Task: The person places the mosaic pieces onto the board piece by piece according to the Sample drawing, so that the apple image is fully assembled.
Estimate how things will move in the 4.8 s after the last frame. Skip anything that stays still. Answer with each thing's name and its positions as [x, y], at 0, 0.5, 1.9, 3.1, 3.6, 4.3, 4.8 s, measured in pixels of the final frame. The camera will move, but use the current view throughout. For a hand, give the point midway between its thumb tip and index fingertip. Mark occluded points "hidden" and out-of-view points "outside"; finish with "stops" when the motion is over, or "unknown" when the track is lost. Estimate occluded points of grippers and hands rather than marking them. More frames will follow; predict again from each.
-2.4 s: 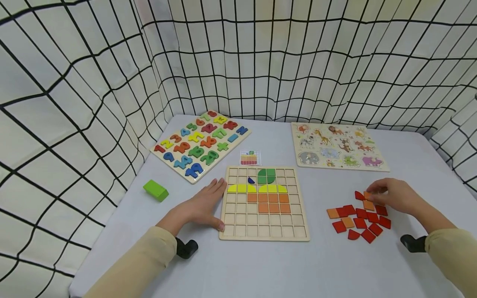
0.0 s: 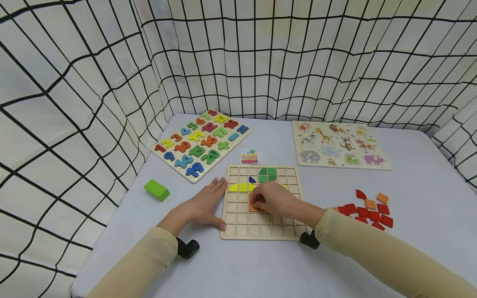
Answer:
orange square tile: [382, 198] [382, 198] [377, 190] [263, 186] [244, 195] stops
right hand: [244, 205] [287, 185] [364, 189] [255, 185] [234, 192] [233, 196] [255, 188]

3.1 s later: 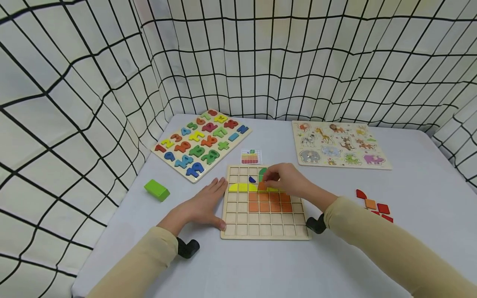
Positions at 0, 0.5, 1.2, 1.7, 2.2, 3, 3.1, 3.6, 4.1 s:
orange square tile: [263, 186] [244, 195] stops
orange square tile: [370, 204] [370, 204] [370, 204] [370, 204] [370, 204] [370, 204] [370, 203] [357, 196] [299, 191]
right hand: [255, 184] [235, 192] [233, 196] [255, 188] [313, 185] [357, 203] [358, 204] [345, 198] [290, 191]

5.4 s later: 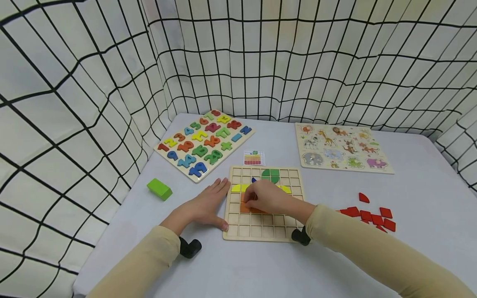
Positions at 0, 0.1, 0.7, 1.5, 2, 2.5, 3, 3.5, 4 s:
orange square tile: [337, 214] [337, 214] [337, 214] [337, 214] [337, 215] [332, 209] [273, 194] [238, 194] [235, 198]
right hand: [236, 205] [236, 205] [236, 206] [301, 188] [324, 212] [318, 209] [264, 192] [229, 190] [226, 193]

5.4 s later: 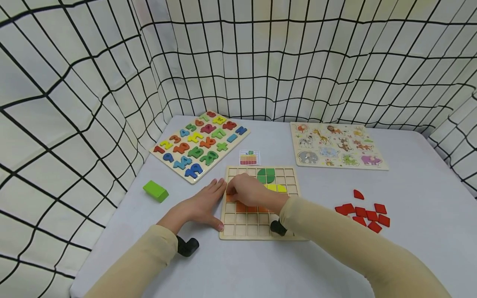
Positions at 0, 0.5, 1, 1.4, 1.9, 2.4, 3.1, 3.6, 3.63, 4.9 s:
orange square tile: [347, 221] [347, 221] [347, 221] [347, 221] [347, 221] [346, 219] [326, 209] [263, 204] [259, 203] [229, 207]
right hand: [220, 196] [219, 197] [232, 190] [281, 189] [336, 207] [334, 222] [317, 209] [256, 203] [252, 202] [221, 206]

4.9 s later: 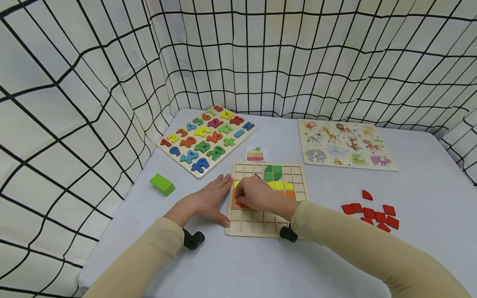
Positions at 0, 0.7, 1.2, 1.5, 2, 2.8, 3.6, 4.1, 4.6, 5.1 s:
red square tile: [348, 209] [348, 209] [348, 209] [349, 209] [340, 203] [247, 210] [236, 214] stops
right hand: [227, 202] [262, 191] [331, 189] [332, 208] [326, 204] [238, 206] [226, 211] [225, 212] [240, 204] [308, 193]

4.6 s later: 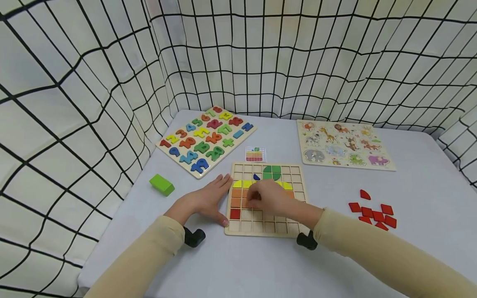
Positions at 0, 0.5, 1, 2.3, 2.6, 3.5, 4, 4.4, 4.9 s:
red square tile: [344, 225] [344, 225] [343, 224] [251, 209] [246, 213] stops
right hand: [239, 204] [306, 193] [329, 225] [242, 208] [237, 211] [237, 212] [285, 196] [336, 199] [342, 208]

